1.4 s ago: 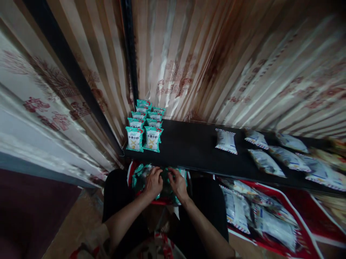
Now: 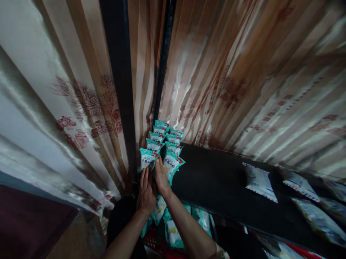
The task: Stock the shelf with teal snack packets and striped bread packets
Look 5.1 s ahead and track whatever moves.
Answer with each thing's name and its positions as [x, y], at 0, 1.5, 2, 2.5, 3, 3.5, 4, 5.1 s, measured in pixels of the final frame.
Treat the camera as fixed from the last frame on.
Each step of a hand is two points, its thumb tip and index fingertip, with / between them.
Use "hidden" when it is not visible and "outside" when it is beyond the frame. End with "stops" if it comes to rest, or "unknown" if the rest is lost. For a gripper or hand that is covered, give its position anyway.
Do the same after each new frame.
left hand: [153, 184]/[152, 171] [152, 180]/[151, 169] [155, 186]/[158, 176] [169, 184]/[171, 173] [168, 182]/[171, 171] [167, 181]/[170, 170] [171, 210]/[177, 202] [178, 217]/[178, 224]
right hand: [158, 160]/[157, 154] [161, 135]/[158, 135] [167, 152]/[173, 142] [177, 174]/[179, 166] [177, 168]/[177, 161] [176, 168]/[175, 163] [190, 208]/[186, 202] [185, 243]/[184, 219]

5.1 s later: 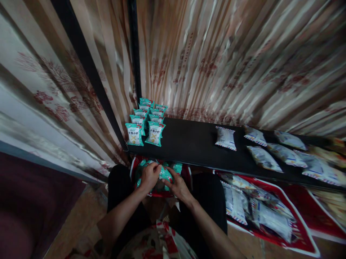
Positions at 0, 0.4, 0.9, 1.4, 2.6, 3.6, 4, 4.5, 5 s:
teal snack packet: [164, 173] [165, 169] [163, 166] [160, 162] [154, 140] [152, 139] stops
left hand: [159, 166]/[160, 170] [150, 164]/[149, 160] [147, 168]/[145, 164] [150, 167]/[148, 163] [140, 139]/[142, 129] [148, 153]/[149, 144] stops
right hand: [164, 180]/[165, 167] [174, 170]/[170, 168] [173, 167]/[168, 168] [170, 160]/[168, 160] [154, 144]/[159, 139] [153, 144]/[161, 134] [154, 142]/[160, 133] [164, 132]/[163, 127] [169, 131]/[164, 129]

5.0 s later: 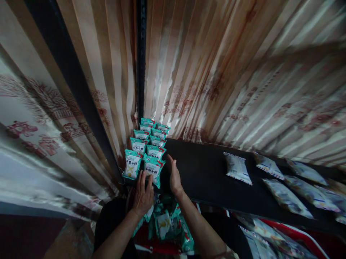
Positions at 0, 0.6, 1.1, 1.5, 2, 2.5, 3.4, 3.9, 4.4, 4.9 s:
teal snack packet: hidden [179, 214] [177, 212] [174, 215] [173, 221] [192, 240] [198, 174] [183, 143] [176, 138] [176, 138]
left hand: [150, 187]/[152, 176] [169, 226]/[176, 215] [172, 218]/[168, 201] [172, 215]/[170, 210] [167, 219]/[163, 218] [186, 224]/[181, 221] [188, 172]/[189, 172] [181, 149]/[177, 144] [175, 144]/[173, 141] [172, 141]/[169, 139]
right hand: [175, 161]/[168, 155] [189, 220]/[187, 208] [183, 210]/[184, 204] [183, 215]/[181, 209] [191, 238]/[183, 222] [212, 242]/[197, 218] [205, 180]/[199, 178] [185, 149]/[184, 151] [178, 142]/[180, 142] [178, 142]/[180, 142]

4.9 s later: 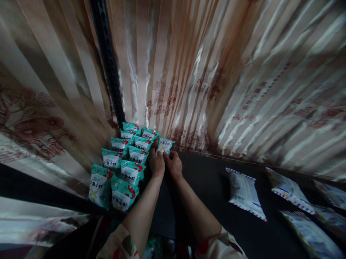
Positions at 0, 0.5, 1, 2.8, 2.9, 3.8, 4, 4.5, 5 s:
teal snack packet: hidden hidden outside outside [177, 254] [165, 164] [161, 160] [160, 158] [161, 156]
left hand: [157, 152]/[155, 148] [164, 176]/[163, 167] outside outside/[163, 255] outside/[165, 251] [158, 188]/[157, 172] [156, 184]/[156, 168] [155, 184]/[156, 166] [156, 181]/[157, 164]
right hand: [166, 153]/[169, 153] [173, 171]/[175, 166] outside/[156, 255] outside outside [165, 174]/[168, 166] [162, 169]/[163, 162] [163, 163]/[165, 160] [164, 161]/[165, 161]

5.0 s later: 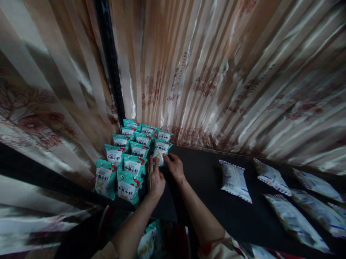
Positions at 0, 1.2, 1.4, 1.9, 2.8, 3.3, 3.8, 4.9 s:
teal snack packet: hidden [129, 223] [128, 223] [127, 244] [155, 245] [164, 195] [161, 170] [156, 166]
left hand: [157, 173]/[157, 158] [120, 234]/[123, 220] [121, 236]/[122, 224] [122, 249]/[118, 237] outside/[142, 240] [155, 217]/[152, 198] [155, 199]/[154, 178] [152, 212]/[158, 197]
right hand: [165, 155]/[165, 155] [135, 255]/[130, 251] [136, 256]/[131, 253] unknown

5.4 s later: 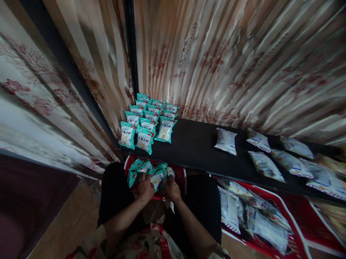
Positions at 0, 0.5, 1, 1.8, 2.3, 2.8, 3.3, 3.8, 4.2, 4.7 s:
teal snack packet: [171, 109] [171, 109] [171, 109] [171, 109] [171, 109] [171, 109] [171, 109] [171, 109] [174, 107] [177, 114]
teal snack packet: [157, 178] [160, 179] [164, 183] [171, 159] [173, 149] [196, 125] [191, 112] [188, 110] [186, 109] [181, 103]
left hand: [150, 185]/[153, 177] [153, 187]/[154, 175] [159, 184]/[155, 181] [163, 161]/[162, 160] [165, 159]/[163, 148] [185, 144]/[186, 135] [174, 142]/[177, 132] [188, 112]/[191, 106] [180, 104]/[183, 102] [179, 114]/[182, 112]

